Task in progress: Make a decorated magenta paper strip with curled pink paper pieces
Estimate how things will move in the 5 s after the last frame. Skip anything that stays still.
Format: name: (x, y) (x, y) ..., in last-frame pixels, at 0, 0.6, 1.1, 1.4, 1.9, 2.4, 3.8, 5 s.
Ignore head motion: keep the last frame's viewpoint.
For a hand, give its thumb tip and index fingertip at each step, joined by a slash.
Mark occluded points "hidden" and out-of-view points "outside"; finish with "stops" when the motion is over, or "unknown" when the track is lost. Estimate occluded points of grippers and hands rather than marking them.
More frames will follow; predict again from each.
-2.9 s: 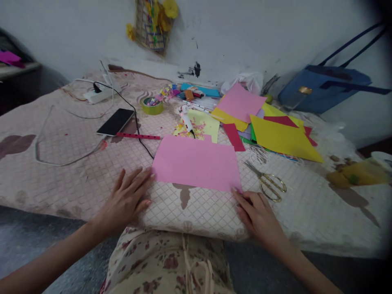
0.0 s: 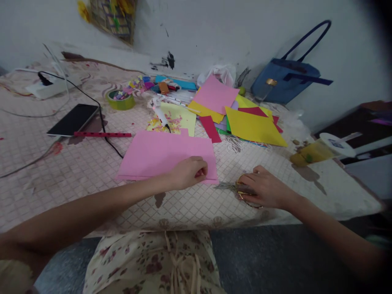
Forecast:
left hand: (205, 178)/(205, 177) (206, 177)/(220, 178) (205, 179)/(219, 179) (205, 184)/(219, 184) stops

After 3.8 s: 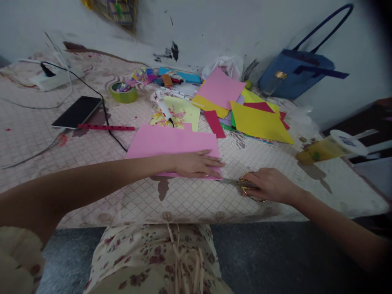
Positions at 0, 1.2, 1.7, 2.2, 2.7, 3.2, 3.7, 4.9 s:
gold-handled scissors: (241, 185) (239, 184) (238, 184) (237, 184) (234, 184) (232, 183) (231, 183) (229, 181)
right hand: (244, 192)/(247, 185) (241, 191)/(244, 184) (241, 190)/(245, 184) (239, 191)/(243, 184) (236, 190)/(240, 183) (236, 190)/(239, 183) (235, 189)/(239, 182) (232, 187)/(236, 181)

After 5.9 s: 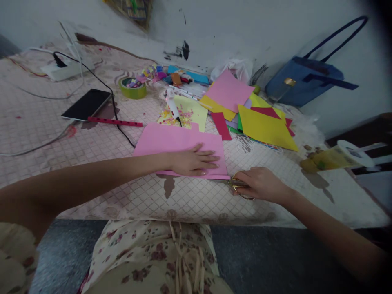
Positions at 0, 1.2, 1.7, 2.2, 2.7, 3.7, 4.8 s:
left hand: (206, 176)/(222, 169) (207, 176)/(222, 169) (208, 174)/(223, 168) (209, 173)/(223, 168) (209, 173)/(223, 168) (211, 171)/(221, 166) (213, 170)/(222, 166)
right hand: (235, 190)/(237, 183) (232, 190)/(237, 182) (230, 189)/(236, 182) stops

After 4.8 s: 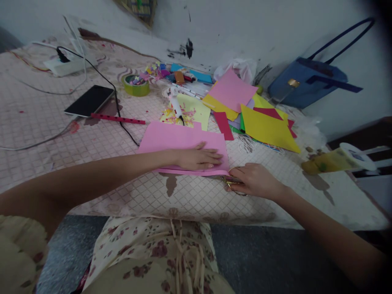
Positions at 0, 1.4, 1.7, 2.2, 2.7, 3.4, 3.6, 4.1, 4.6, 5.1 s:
gold-handled scissors: (228, 183) (223, 181) (223, 180) (221, 180) (219, 180) (218, 181) stops
left hand: (215, 169)/(224, 165) (216, 168)/(224, 165) (216, 166)/(224, 163) (215, 166)/(223, 163) (215, 165)/(223, 162) (190, 167)/(204, 157) unknown
right hand: (230, 187)/(234, 179) (223, 185)/(229, 177) (224, 184)/(229, 177) (221, 184)/(227, 177) (219, 185)/(225, 176) (217, 184)/(223, 176) (215, 185)/(222, 176) (217, 182)/(224, 174) (216, 182)/(219, 173) (215, 183)/(220, 174)

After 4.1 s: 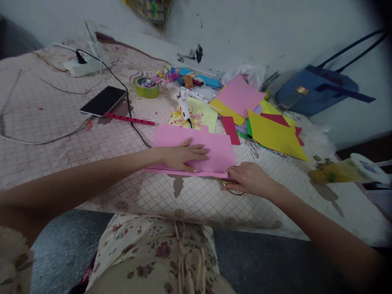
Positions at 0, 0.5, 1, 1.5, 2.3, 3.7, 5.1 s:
gold-handled scissors: (224, 183) (222, 182) (222, 183) (222, 183) (219, 183) (212, 181) (206, 178)
right hand: (224, 186)/(230, 178) (223, 186)/(226, 177) (221, 187)/(227, 178) (222, 186)/(227, 178) (218, 186)/(222, 177) (212, 185)/(216, 176) (205, 184)/(211, 174)

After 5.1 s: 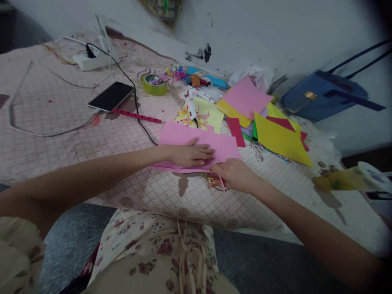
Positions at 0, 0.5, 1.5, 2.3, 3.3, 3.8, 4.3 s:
gold-handled scissors: (211, 179) (209, 179) (207, 178) (205, 177) (204, 177) (201, 176) (198, 175)
right hand: (210, 185)/(215, 175) (208, 184)/(213, 174) (208, 184)/(212, 173) (205, 183)/(210, 172) (203, 181)/(208, 172) (201, 181)/(206, 172) (199, 177)/(203, 171)

